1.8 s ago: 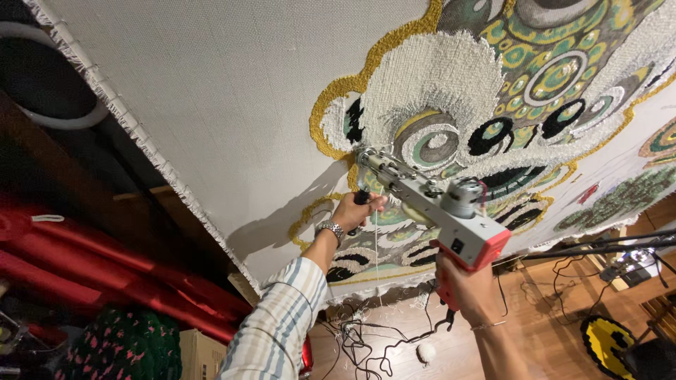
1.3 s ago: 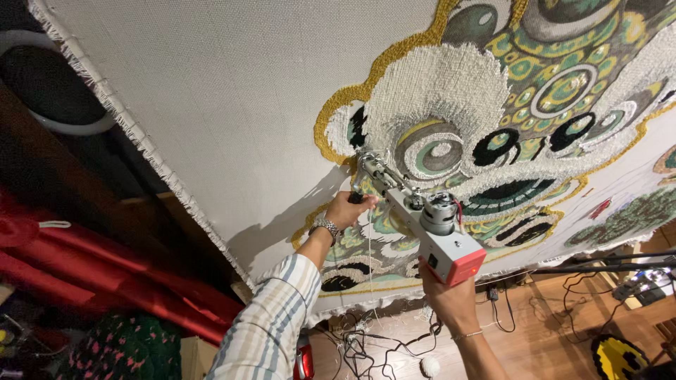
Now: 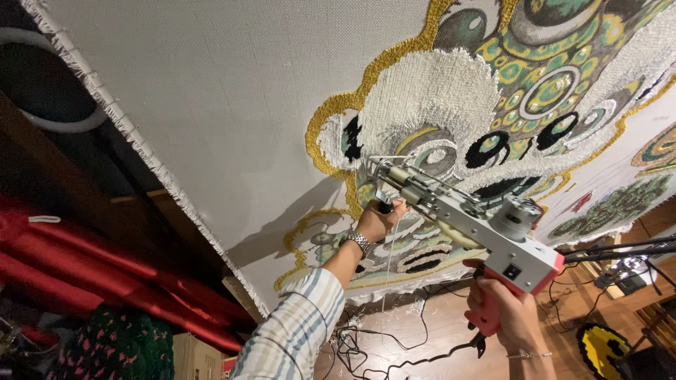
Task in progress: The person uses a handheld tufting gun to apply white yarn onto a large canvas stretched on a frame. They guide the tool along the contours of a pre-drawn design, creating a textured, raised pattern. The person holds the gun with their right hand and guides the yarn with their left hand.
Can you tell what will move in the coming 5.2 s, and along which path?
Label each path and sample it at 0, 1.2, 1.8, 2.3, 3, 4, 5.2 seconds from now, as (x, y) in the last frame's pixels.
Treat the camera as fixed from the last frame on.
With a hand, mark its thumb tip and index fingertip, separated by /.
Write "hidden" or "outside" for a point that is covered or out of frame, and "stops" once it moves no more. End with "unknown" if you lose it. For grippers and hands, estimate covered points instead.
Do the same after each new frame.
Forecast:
grey and red tufting gun: (477, 232) (462, 233) (463, 231) (463, 231) (460, 227) (421, 220) (463, 228)
white yarn strand: (392, 248) (391, 257) (386, 257) (387, 257) (387, 254) (379, 239) (384, 245)
left hand: (404, 208)/(404, 212) (397, 217)/(399, 215) (399, 218)/(398, 218) (400, 216)/(397, 214) (399, 214)/(396, 213) (370, 195)/(363, 209) (400, 207)/(402, 210)
right hand: (482, 282)/(469, 264) (470, 279)/(457, 268) (472, 277)/(462, 268) (471, 276)/(459, 265) (465, 272)/(455, 261) (420, 259)/(419, 259) (467, 275)/(464, 262)

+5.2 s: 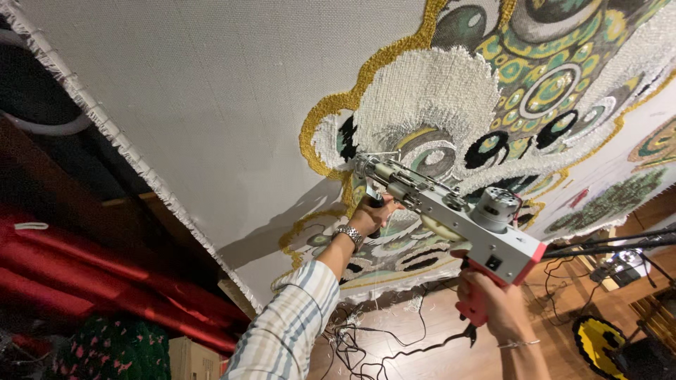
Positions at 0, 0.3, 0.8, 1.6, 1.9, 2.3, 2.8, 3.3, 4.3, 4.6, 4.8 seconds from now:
grey and red tufting gun: (463, 226) (483, 235) (515, 231) (451, 236) (451, 271) (449, 276) (510, 261) (529, 271) (470, 242) (468, 240) (462, 235)
white yarn strand: (382, 243) (400, 251) (410, 265) hidden hidden hidden hidden hidden (385, 262) stops
left hand: (399, 204)/(401, 208) (406, 207)/(409, 210) (427, 210)/(436, 223) (380, 205)/(377, 213) (382, 232)/(377, 239) (381, 240)/(376, 246) (423, 240)/(422, 242) (434, 248)/(427, 251) (397, 222)/(393, 220) (396, 220)/(393, 220) (393, 213)/(384, 216)
right hand: (467, 274)/(464, 261) (488, 286)/(475, 266) (446, 263)/(439, 234) (634, 248)/(631, 256) outside (597, 266)/(594, 232) (544, 304)/(524, 296) (554, 310)/(539, 306) (482, 281)/(482, 282) (480, 278)/(479, 281) (468, 271)/(470, 275)

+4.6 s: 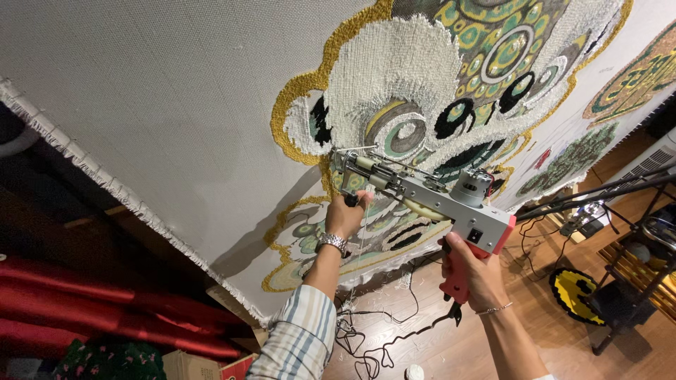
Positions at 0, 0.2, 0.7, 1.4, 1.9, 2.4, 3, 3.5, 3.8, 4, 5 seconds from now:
grey and red tufting gun: (438, 205) (432, 201) (397, 198) (395, 199) (411, 202) (454, 209) (439, 211) (432, 205) (417, 194) (403, 194) (431, 193)
white yarn strand: (362, 237) (363, 233) (347, 222) (352, 218) (355, 215) (368, 232) (365, 238) (358, 235) (358, 224) (356, 219) (362, 220)
left hand: (370, 196)/(367, 197) (366, 190)/(359, 194) (337, 179)/(321, 186) (332, 175)/(318, 185) (352, 178)/(348, 171) (381, 189)/(379, 196) (375, 198)/(374, 202) (372, 194)/(367, 202) (362, 184)/(358, 188) (351, 180)/(339, 193) (370, 180)/(367, 182)
right hand: (451, 237)/(452, 241) (439, 232)/(442, 236) (394, 238)/(398, 246) (389, 236)/(397, 248) (406, 245)/(411, 247) (459, 248)/(452, 246) (444, 244)/(435, 242) (434, 236)/(430, 236) (415, 230)/(421, 235) (399, 231)/(406, 232) (431, 230)/(432, 232)

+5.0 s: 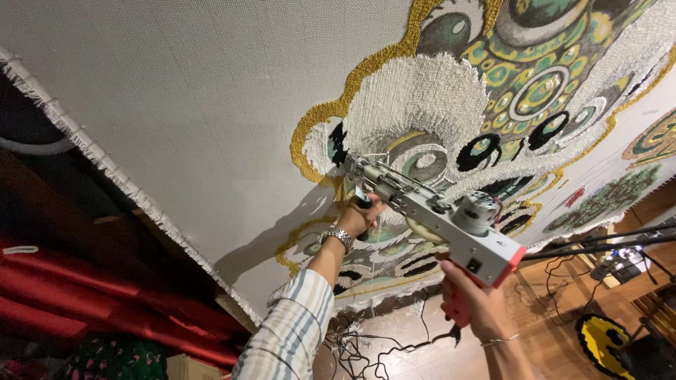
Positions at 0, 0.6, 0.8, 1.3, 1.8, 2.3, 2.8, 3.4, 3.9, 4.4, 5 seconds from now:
grey and red tufting gun: (447, 226) (467, 241) (463, 242) (454, 237) (430, 230) (414, 223) (427, 224) (486, 247) (472, 234) (464, 218) (457, 207)
white yarn strand: (374, 245) (382, 260) (379, 262) (374, 262) (369, 251) (366, 245) (366, 245) (388, 262) (377, 259) (364, 253) (360, 250)
left hand: (385, 206)/(382, 206) (395, 217)/(397, 215) (393, 220)/(395, 224) (388, 222)/(383, 228) (377, 210)/(376, 214) (366, 202)/(359, 209) (377, 206)/(371, 216) (407, 215)/(402, 222) (389, 220)/(387, 212) (376, 201)/(374, 207) (372, 198)/(365, 208)
right hand: (445, 266)/(446, 267) (472, 280)/(464, 277) (467, 281)/(459, 278) (458, 274)/(457, 274) (424, 267)/(431, 275) (406, 260)/(408, 270) (421, 263)/(423, 268) (490, 292)/(482, 287) (482, 279)/(465, 274) (471, 265)/(459, 261) (465, 256)/(457, 250)

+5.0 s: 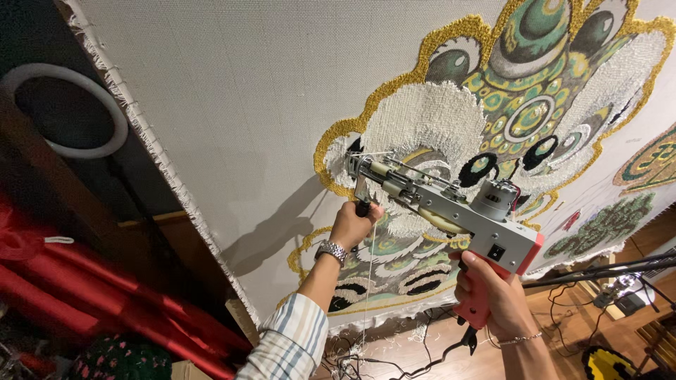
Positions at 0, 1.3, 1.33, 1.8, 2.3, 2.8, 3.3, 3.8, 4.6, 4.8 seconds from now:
grey and red tufting gun: (461, 216) (436, 200) (436, 200) (428, 198) (431, 192) (434, 189) (434, 191) (467, 199) (475, 212) (473, 209)
white yarn strand: (371, 256) (365, 243) (365, 242) (370, 235) (369, 222) (364, 221) (363, 220) (380, 236) (387, 252) (384, 250)
left hand: (383, 208)/(376, 218) (372, 197)/(372, 201) (373, 198)/(371, 202) (372, 186)/(370, 189) (370, 176)/(364, 185) (371, 168)/(364, 173) (369, 171)/(364, 181) (390, 185)/(392, 186) (395, 204)/(399, 207) (394, 203)/(396, 207)
right hand: (468, 257)/(461, 254) (434, 239)/(438, 245) (434, 239)/(437, 245) (426, 237)/(431, 248) (424, 233)/(427, 241) (427, 231)/(426, 233) (427, 234)/(426, 236) (475, 242)/(464, 239) (485, 256)/(476, 255) (482, 253)/(476, 252)

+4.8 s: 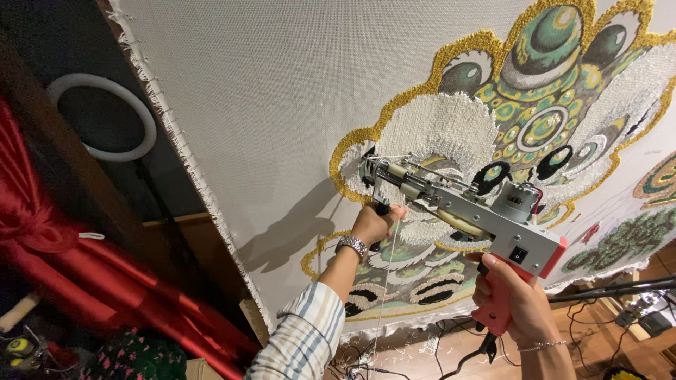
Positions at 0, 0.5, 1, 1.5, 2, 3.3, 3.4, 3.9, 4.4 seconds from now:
grey and red tufting gun: (481, 216) (473, 210) (438, 204) (441, 201) (462, 208) (481, 219) (480, 219) (471, 211) (439, 212)
white yarn strand: (392, 256) (390, 252) (384, 239) (384, 232) (399, 239) (395, 261) (395, 261) (399, 251) (388, 244)
left hand: (403, 210)/(404, 214) (400, 206)/(399, 212) (386, 190)/(382, 196) (382, 182)/(379, 188) (399, 192)/(394, 191) (407, 215)/(404, 219) (407, 215)/(405, 219) (406, 202)/(404, 207) (394, 197)/(391, 206)
right hand: (488, 259)/(482, 258) (475, 249)/(468, 250) (429, 242)/(431, 247) (429, 237)/(432, 244) (457, 249)/(451, 247) (487, 259)/(480, 260) (486, 258)/(479, 260) (471, 251)/(468, 254) (440, 249)/(447, 254)

